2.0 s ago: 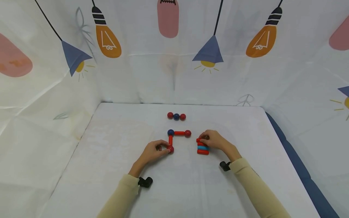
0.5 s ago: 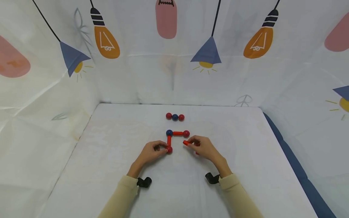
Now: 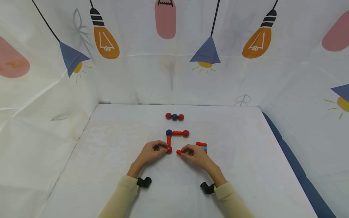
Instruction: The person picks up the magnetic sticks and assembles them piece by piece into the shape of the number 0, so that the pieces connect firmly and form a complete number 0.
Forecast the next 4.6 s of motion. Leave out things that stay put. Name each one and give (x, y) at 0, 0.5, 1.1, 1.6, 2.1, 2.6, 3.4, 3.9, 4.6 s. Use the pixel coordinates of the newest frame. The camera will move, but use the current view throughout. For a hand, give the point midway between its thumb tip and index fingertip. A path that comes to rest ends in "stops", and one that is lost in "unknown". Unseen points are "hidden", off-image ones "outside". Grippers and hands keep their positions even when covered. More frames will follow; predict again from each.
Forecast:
red magnetic stick: (182, 154) (178, 156) (176, 155) (176, 155) (173, 157) (169, 159) stops
right hand: (181, 156) (177, 158) (175, 157) (179, 159) (176, 161) (171, 161) (172, 156) (177, 133) (182, 118)

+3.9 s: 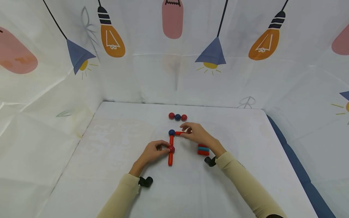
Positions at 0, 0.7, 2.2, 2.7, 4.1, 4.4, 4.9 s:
red magnetic ball: (184, 117) (184, 118) (186, 118) (187, 121) (176, 149) (175, 157) (172, 165)
right hand: (181, 133) (186, 119) (187, 118) (188, 121) (176, 151) (175, 159) (173, 168)

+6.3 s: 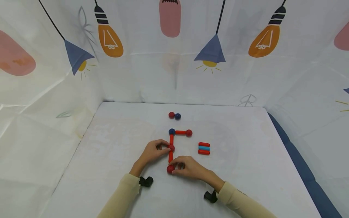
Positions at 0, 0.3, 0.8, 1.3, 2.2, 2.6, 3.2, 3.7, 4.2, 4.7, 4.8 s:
red magnetic stick: (204, 144) (204, 144) (204, 144) (204, 144) (204, 144) (204, 144) (204, 144) (204, 144) (202, 143) (189, 154) (187, 157)
right hand: (170, 171) (170, 171) (170, 171) (170, 171) (192, 150) (205, 144) (207, 146) (207, 145) (204, 145) (192, 157) (190, 160)

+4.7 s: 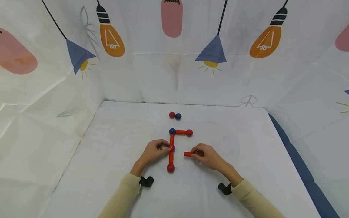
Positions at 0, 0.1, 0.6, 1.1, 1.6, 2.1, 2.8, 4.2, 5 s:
red magnetic stick: (189, 154) (187, 157) (183, 166) (181, 169) (180, 169) (180, 170) (180, 170) (182, 165) (182, 165)
left hand: (170, 149) (170, 149) (170, 149) (170, 149) (170, 149) (170, 149) (169, 148) (173, 167) (173, 166)
right hand: (193, 157) (190, 160) (185, 168) (183, 171) (182, 172) (182, 173) (182, 172) (197, 152) (203, 149)

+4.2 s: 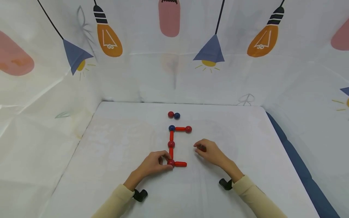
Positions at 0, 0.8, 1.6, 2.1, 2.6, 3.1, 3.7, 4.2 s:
light blue magnetic stick: hidden (202, 147) (201, 141) (195, 147) (190, 152) (187, 157) (193, 155) (200, 154)
right hand: (195, 151) (202, 148) (200, 142) (195, 145) (189, 150) (188, 154) (192, 153) (198, 156)

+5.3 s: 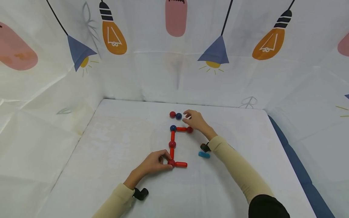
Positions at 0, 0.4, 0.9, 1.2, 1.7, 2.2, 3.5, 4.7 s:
dark blue magnetic ball: (179, 116) (179, 116) (179, 117) (181, 116) (182, 119) (184, 139) (192, 164) (191, 165)
right hand: (184, 117) (180, 114) (180, 116) (181, 116) (183, 119) (186, 139) (194, 166) (205, 156)

